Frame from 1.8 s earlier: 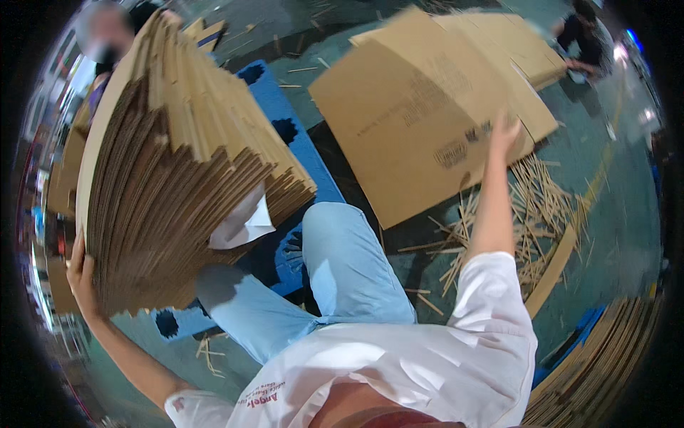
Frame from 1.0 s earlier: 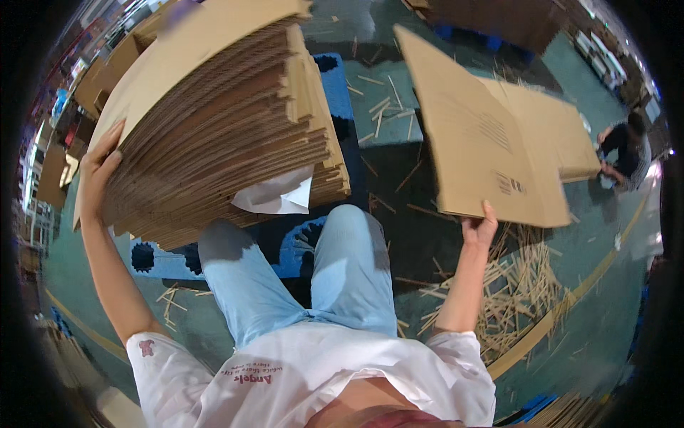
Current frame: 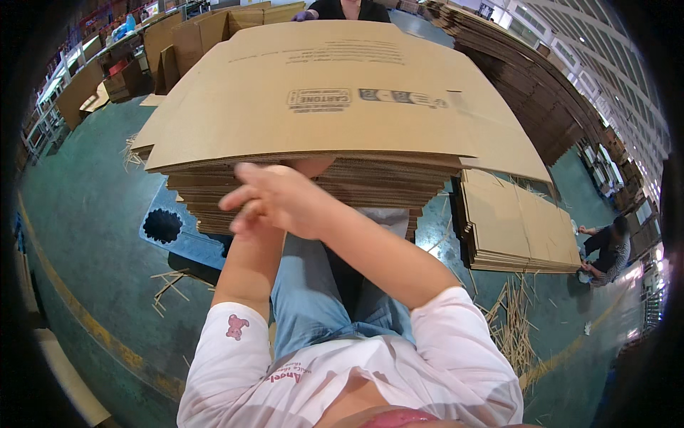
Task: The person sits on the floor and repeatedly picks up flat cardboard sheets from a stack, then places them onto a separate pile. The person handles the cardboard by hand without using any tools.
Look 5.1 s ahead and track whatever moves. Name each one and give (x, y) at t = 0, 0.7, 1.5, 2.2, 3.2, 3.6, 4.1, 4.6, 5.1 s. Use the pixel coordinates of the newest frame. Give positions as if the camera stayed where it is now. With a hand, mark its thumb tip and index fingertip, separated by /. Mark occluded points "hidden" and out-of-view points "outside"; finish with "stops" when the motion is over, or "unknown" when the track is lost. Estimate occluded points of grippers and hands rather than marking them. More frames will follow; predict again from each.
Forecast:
printed brown cardboard sheet: (358, 91) (376, 67) (338, 74) (347, 66) (330, 96) (327, 79) (326, 80) (320, 57) (324, 56)
left hand: (347, 149)/(342, 131) (331, 125)/(343, 95) (341, 134)/(346, 123) (342, 89)/(362, 77) (333, 60)/(347, 47) (346, 58)/(354, 42) (359, 76)/(362, 71) (352, 90)/(347, 88) (345, 87)/(345, 84)
right hand: (259, 163)/(246, 179) (532, 182)/(521, 177) (423, 128)/(401, 111) (451, 80)/(466, 84) (403, 109)/(398, 63) (426, 36)/(417, 17) (408, 65)/(401, 38) (386, 115)/(381, 92) (380, 124)/(375, 102)

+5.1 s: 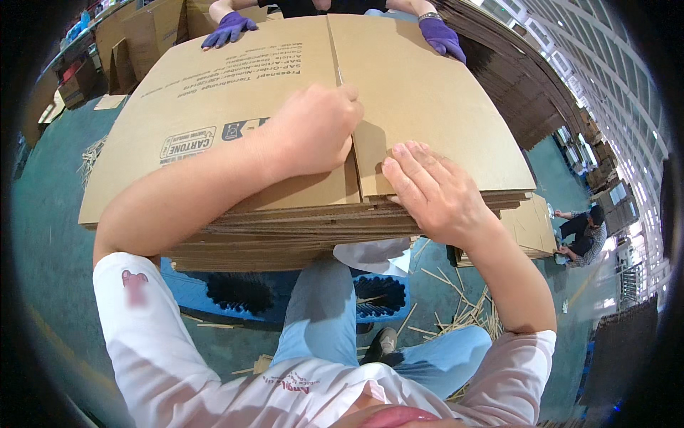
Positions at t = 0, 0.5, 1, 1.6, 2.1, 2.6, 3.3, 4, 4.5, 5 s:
printed brown cardboard sheet: (315, 86) (312, 87) (312, 83) (322, 98) (325, 98) (338, 109) (476, 80) stops
printed brown cardboard sheet: (526, 227) (526, 227) (526, 227) (526, 227) (526, 227) (526, 227) (526, 227) (469, 191) (481, 190) (511, 231)
left hand: (340, 125)/(340, 120) (354, 155)/(348, 141) (357, 199)/(337, 146) (359, 207)/(351, 163) (355, 197)/(360, 143) (352, 82)/(340, 72) (359, 208)/(338, 162) (370, 221)/(326, 184) (348, 213)/(300, 173) (371, 212)/(345, 185)
right hand: (399, 193)/(395, 163) (401, 201)/(400, 171) (418, 159)/(412, 135) (437, 137)/(456, 117) (428, 125)/(446, 105) (420, 126)/(436, 105) (488, 238)/(500, 230) (412, 210)/(417, 202) (440, 200)/(447, 195) (551, 270)/(545, 268)

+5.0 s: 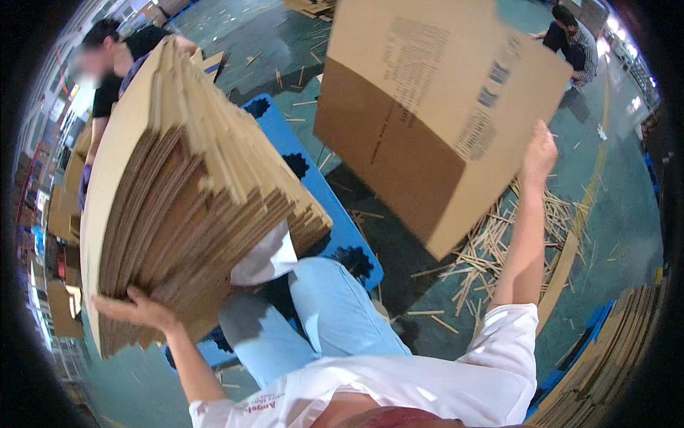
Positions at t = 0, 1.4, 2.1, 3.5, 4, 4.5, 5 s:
printed brown cardboard sheet: (438, 107) (107, 320) (70, 266) (84, 237) (96, 233) (108, 220) (134, 188)
left hand: (142, 283)/(104, 294) (130, 357)/(110, 316) (105, 331)/(86, 297) (114, 282)/(102, 270) (119, 287)/(106, 274) (126, 286)/(110, 278) (92, 236)/(95, 218)
right hand: (539, 125)/(530, 125) (469, 225)/(442, 199) (123, 362)/(120, 344) (108, 134)/(126, 106) (166, 45)/(189, 45) (191, 42)/(227, 26) (189, 50)/(225, 36)

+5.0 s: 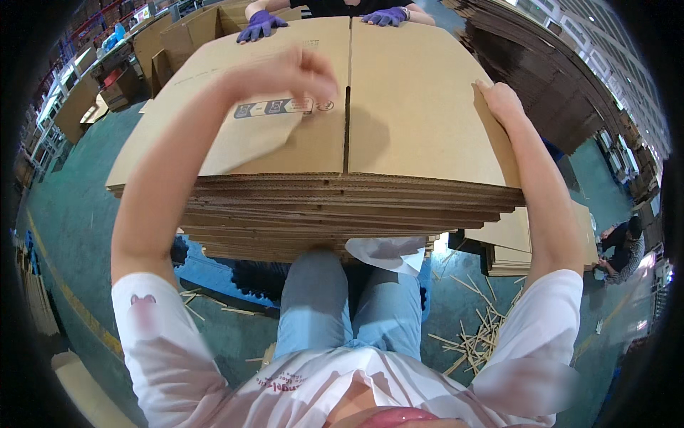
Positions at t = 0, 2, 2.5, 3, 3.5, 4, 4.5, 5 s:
printed brown cardboard sheet: (331, 102) (293, 46) (293, 46) (293, 46) (293, 46) (293, 46) hidden hidden
printed brown cardboard sheet: (508, 230) (514, 210) (522, 206) (561, 251) (493, 291) (550, 273) (442, 137) (372, 77)
left hand: (325, 102)/(332, 91) (311, 192)/(264, 144) (326, 204)/(270, 141) (440, 296)/(444, 266) (463, 323)/(461, 322) (509, 351)/(515, 338) (156, 84)/(156, 61) (318, 142)/(336, 87)
right hand: (479, 81)/(494, 96) (455, 237)/(467, 228) (488, 231)/(498, 223) (629, 284)/(621, 284) (514, 368)/(511, 364) (514, 349)/(509, 334) (537, 222)/(514, 193) (557, 196)/(523, 190)

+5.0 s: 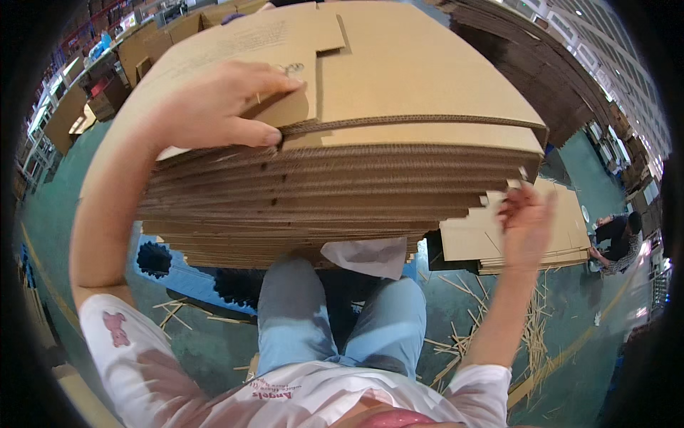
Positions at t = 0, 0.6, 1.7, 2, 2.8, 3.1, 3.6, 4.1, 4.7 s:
printed brown cardboard sheet: (331, 70) (357, 56) (285, 60) (286, 60) (308, 71) (330, 86) (308, 51) stops
printed brown cardboard sheet: (497, 227) (497, 227) (497, 227) (497, 227) (497, 227) (497, 227) (497, 227) (500, 241) (605, 171)
left hand: (266, 141)/(287, 83) (269, 170)/(289, 111) (301, 184)/(318, 110) (304, 185)/(315, 121) (301, 225)/(317, 171) (269, 226)/(286, 172) (466, 356)/(462, 334) (447, 257)/(426, 255) (587, 244)/(580, 248)
right hand: (546, 189)/(508, 184) (615, 114)/(611, 113) (400, 149)/(375, 122) (446, 104)/(434, 71) (450, 76)/(469, 92) (436, 77)/(452, 84) (502, 325)/(501, 316) (498, 364)/(498, 354) (556, 263)/(568, 251)

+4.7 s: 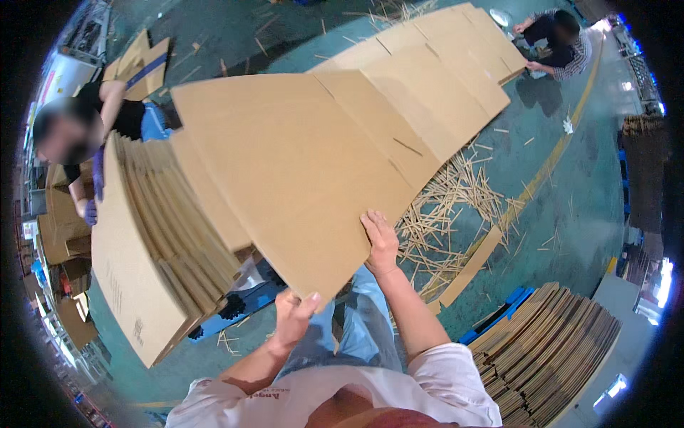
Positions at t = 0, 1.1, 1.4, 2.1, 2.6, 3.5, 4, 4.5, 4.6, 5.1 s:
printed brown cardboard sheet: (358, 144) (274, 224) (124, 314) (119, 292) (130, 271) (133, 289) (132, 290) (136, 281) (136, 280) (125, 274)
left hand: (317, 294)/(323, 285) (306, 394)/(282, 376) (186, 406)/(164, 389) (167, 360)/(154, 354) (186, 334)/(174, 321) (130, 310)/(131, 314) (118, 312)/(129, 312) (124, 311)/(128, 315) (129, 312)/(129, 313) (208, 357)/(200, 350)
right hand: (360, 237)/(374, 216) (423, 266)/(402, 258) (306, 348)/(283, 324) (188, 330)/(197, 342) (232, 236)/(250, 208) (138, 224)/(137, 191) (132, 211)/(140, 190) (136, 211)/(146, 187) (133, 215)/(145, 190) (218, 232)/(216, 210)

